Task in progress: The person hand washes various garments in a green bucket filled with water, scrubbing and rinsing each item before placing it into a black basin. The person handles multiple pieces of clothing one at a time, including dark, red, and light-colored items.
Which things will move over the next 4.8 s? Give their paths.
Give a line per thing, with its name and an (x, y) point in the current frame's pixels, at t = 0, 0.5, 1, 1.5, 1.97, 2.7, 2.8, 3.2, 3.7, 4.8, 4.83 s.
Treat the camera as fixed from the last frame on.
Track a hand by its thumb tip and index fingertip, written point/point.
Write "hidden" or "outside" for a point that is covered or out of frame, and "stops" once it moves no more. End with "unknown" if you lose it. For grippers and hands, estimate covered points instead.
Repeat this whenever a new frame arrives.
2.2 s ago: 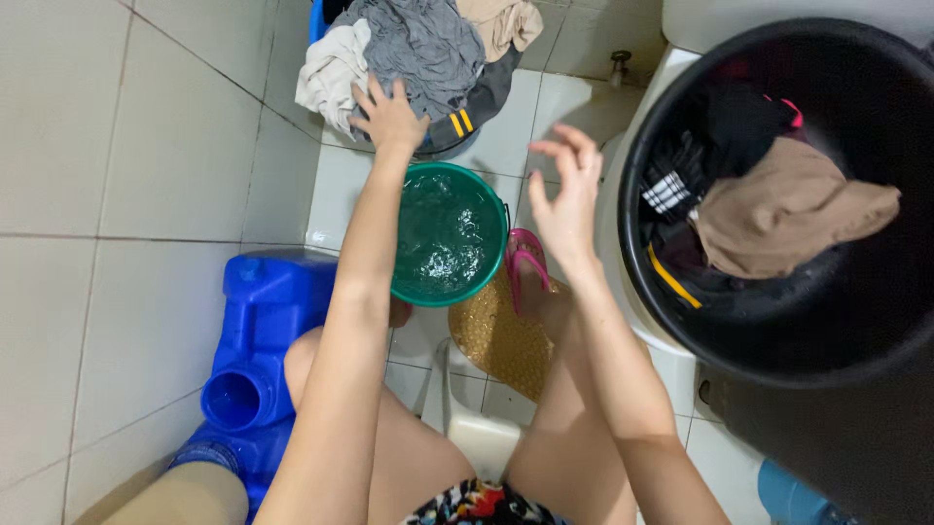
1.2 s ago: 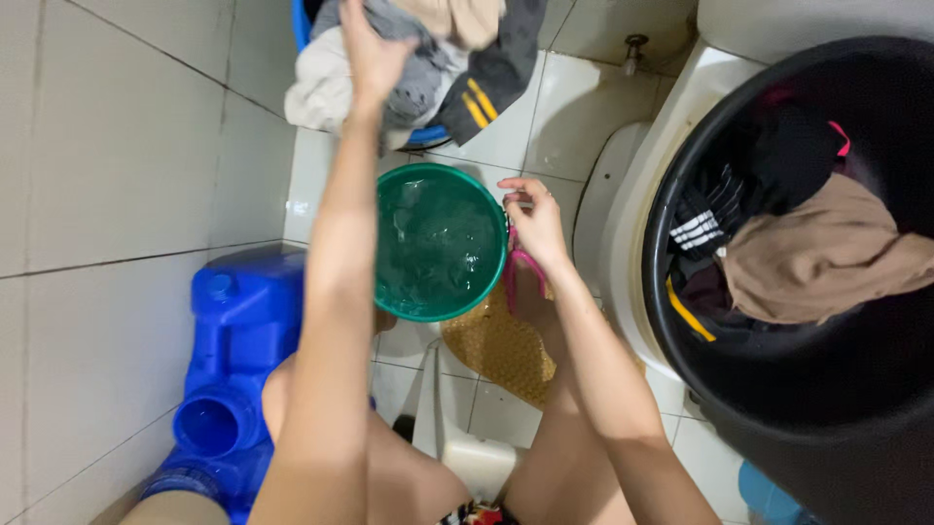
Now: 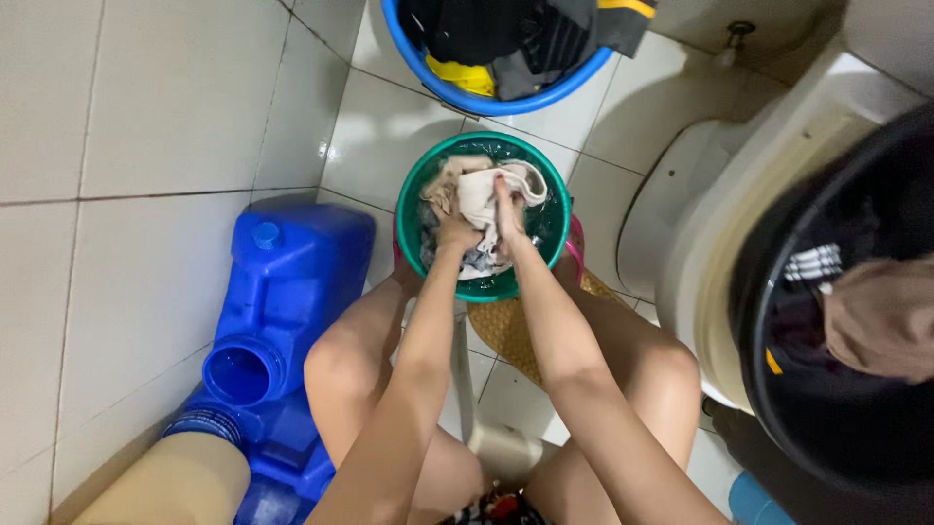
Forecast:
off-white shorts: (493, 197) (478, 220) (513, 241) (494, 232) (483, 236) (544, 287) (550, 298) (485, 268) (482, 245) (512, 249) (509, 243)
small beige garment: (450, 181) (466, 182) (466, 184) (456, 201) stops
dark gray garment: (479, 262) (477, 254) (492, 233) (514, 203) stops
left hand: (489, 234)/(463, 195) (478, 226)/(458, 206) (509, 212)/(475, 198) (452, 224)/(435, 203) (457, 242)/(445, 227) (475, 282)/(462, 260) (473, 276)/(468, 256) (420, 233)/(415, 219) (485, 268)/(471, 230) (518, 279)/(501, 246) (513, 269)/(500, 237)
right hand: (500, 178)/(509, 182) (504, 212)/(503, 213) (527, 258)/(511, 252) (550, 223)/(557, 233) (511, 243)/(521, 217) (638, 285)/(637, 244) (638, 299)/(641, 257) (562, 279)/(564, 256) (487, 251)/(497, 224) (559, 314)/(565, 285) (560, 304)/(566, 277)

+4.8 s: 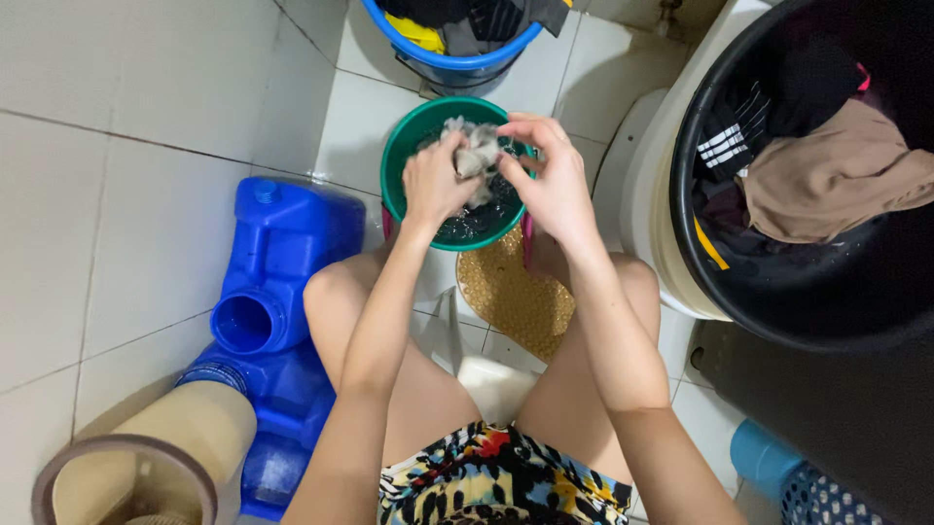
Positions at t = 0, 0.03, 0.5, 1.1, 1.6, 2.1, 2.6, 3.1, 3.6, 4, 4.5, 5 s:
off-white shorts: (473, 152) (472, 156) (468, 207) (429, 198) (430, 192) (460, 169) (489, 187) (469, 175) (837, 147) (815, 179) stops
small beige garment: (428, 142) (428, 142) (428, 142) (428, 142) (428, 142) (428, 142) (428, 142) (428, 142) (428, 142) (428, 142) (448, 202) (484, 209)
dark gray garment: (479, 219) (479, 219) (479, 219) (479, 219) (479, 219) (479, 219) (479, 219) (479, 219) (479, 219) (479, 219) (479, 219) (460, 161)
left hand: (481, 178)/(463, 149) (479, 179)/(464, 150) (471, 210)/(471, 195) (417, 247)/(411, 212) (400, 199)/(455, 162) (414, 150)/(448, 127) (500, 237)/(503, 187) (479, 183)/(482, 160) (743, 188)/(725, 161) (514, 157)/(512, 149) (461, 213)/(451, 168) (498, 218)/(485, 217)
right hand: (504, 159)/(505, 132) (507, 158)/(507, 133) (509, 210)/(505, 187) (475, 171)/(486, 141) (435, 247)/(419, 216) (517, 167)/(505, 162) (465, 156)/(458, 157) (508, 157)/(497, 150) outside (574, 175)/(576, 154) (478, 203)/(480, 188) (486, 180)/(479, 185)

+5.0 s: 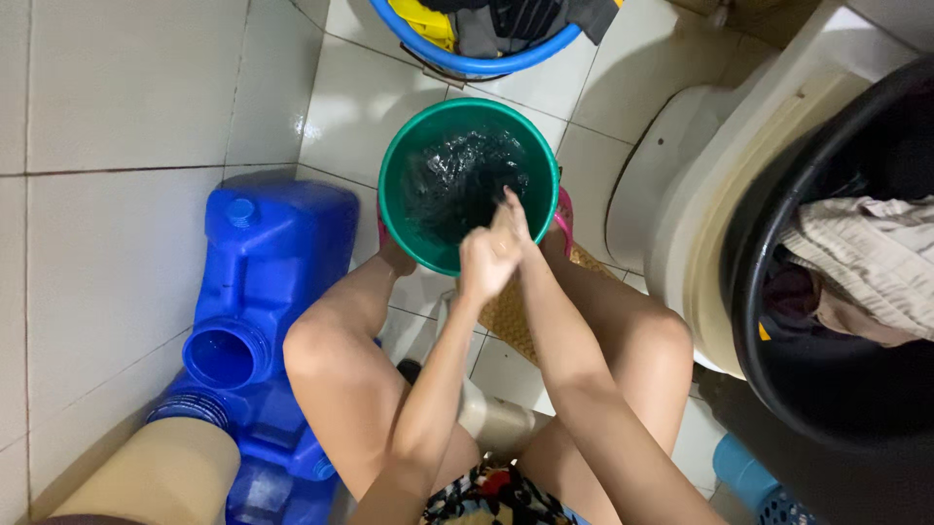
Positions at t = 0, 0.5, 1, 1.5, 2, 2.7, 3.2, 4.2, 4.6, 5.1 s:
small beige garment: (501, 233) (512, 255) (463, 211) (477, 226) (480, 262) (443, 225) (502, 233) (444, 213) (430, 213) hidden
dark gray garment: (482, 193) (474, 190) (502, 206) (507, 192) (509, 216) (491, 201) (470, 198) (477, 179) (491, 184) (496, 220)
left hand: (516, 247)/(501, 243) (490, 206)/(481, 218) (491, 190)/(464, 158) (536, 242)/(532, 236) (493, 159)/(485, 170) (468, 233)/(454, 205) (558, 235)/(543, 226) (489, 220)/(440, 184) (504, 224)/(478, 204) (472, 176)/(460, 174)
right hand: (503, 188)/(494, 190) (509, 188)/(492, 187) (496, 217)/(499, 199) (523, 164)/(505, 167) (512, 194)/(499, 189) (493, 219)/(495, 204) (515, 185)/(497, 179) (495, 199)/(481, 172) (521, 172)/(528, 158) (520, 200)/(500, 201)

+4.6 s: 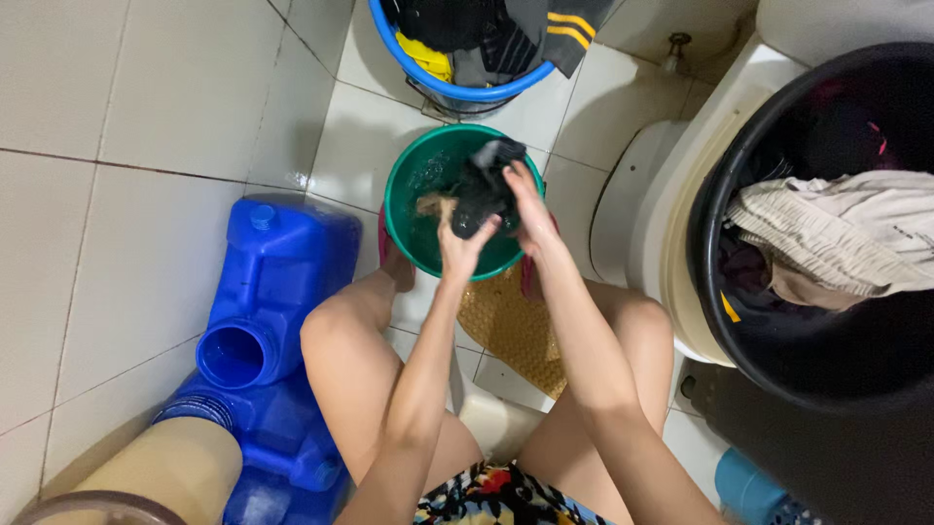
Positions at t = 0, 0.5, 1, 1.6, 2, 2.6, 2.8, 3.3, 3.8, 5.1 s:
small beige garment: (432, 206) hidden hidden hidden (469, 204) (464, 191) (472, 203) (461, 233) (478, 213) (459, 208)
dark gray garment: (483, 187) (488, 226) (472, 233) (488, 205) (513, 253) (469, 228) (474, 241) (504, 265) (451, 228) (469, 251)
left hand: (496, 221)/(472, 206) (465, 184)/(455, 184) (464, 257)/(453, 226) (466, 181)/(476, 175) (515, 225)/(511, 226) (453, 212)/(443, 199) (467, 216)/(463, 215) (525, 251)/(519, 255) (434, 184)/(429, 192) (449, 238)/(435, 211)
right hand: (509, 174)/(514, 166) (509, 210)/(491, 212) (485, 242)/(490, 209) (518, 236)/(509, 165) (484, 175)/(481, 173) (473, 237)/(475, 235) (486, 205)/(490, 196) (456, 227)/(447, 228) (491, 201)/(483, 208) (472, 211)/(477, 212)

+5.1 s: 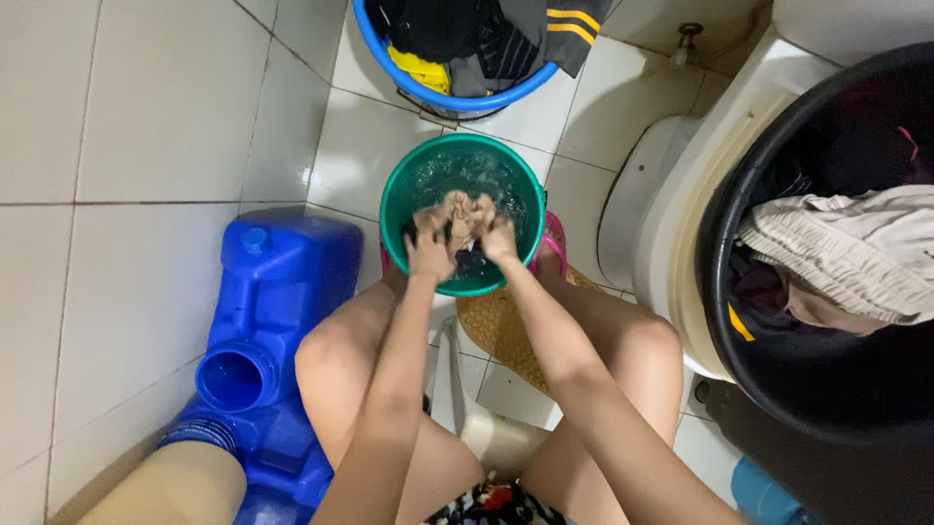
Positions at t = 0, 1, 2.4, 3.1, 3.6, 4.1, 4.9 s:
small beige garment: (463, 217) (497, 224) (503, 231) (523, 256) outside (914, 189) (914, 189)
dark gray garment: (464, 262) (464, 262) (464, 262) (464, 262) (464, 262) (464, 262) (497, 236)
left hand: (453, 248)/(438, 221) (480, 165)/(472, 175) (472, 191)/(479, 202) (543, 292)/(532, 287) (654, 226)/(661, 183) (510, 192)/(501, 171) (514, 246)/(504, 237)
right hand: (475, 221)/(480, 222) (496, 200)/(480, 197) (508, 266)/(559, 219) (521, 211)/(503, 211) outside (600, 216)/(587, 188) (507, 215)/(499, 210)

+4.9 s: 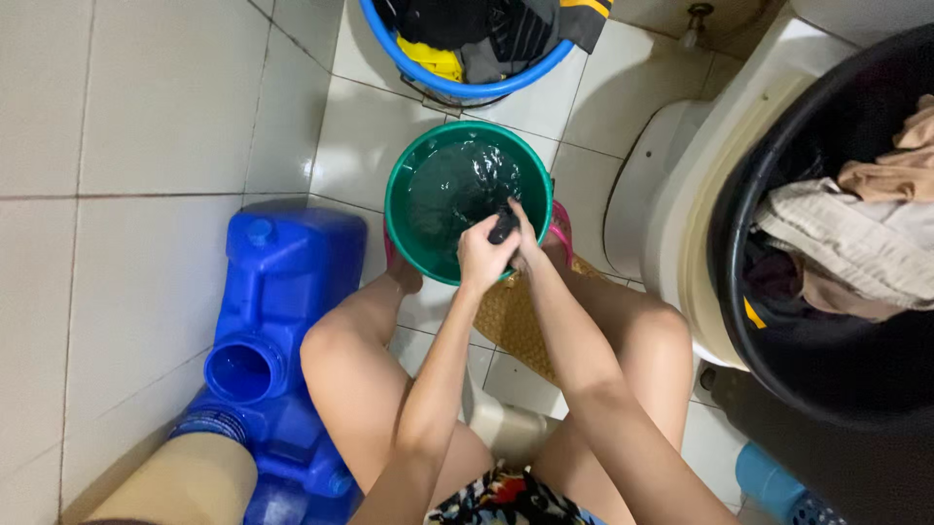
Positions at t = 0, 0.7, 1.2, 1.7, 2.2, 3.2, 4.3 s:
dark gray garment: (501, 222) (479, 219) (477, 233) (528, 270) (481, 220) (467, 232) (518, 246)
left hand: (519, 231)/(508, 222) (443, 174)/(435, 179) (459, 227)/(452, 193) (482, 195)/(483, 171) (479, 230)/(467, 225) (364, 182)/(359, 184) (480, 203)/(472, 194)
right hand: (510, 201)/(502, 197) (500, 223)/(503, 205) (497, 225)/(493, 207) (574, 205)/(573, 177) (521, 250)/(523, 227) (512, 172)/(525, 153) (521, 170)/(505, 170)

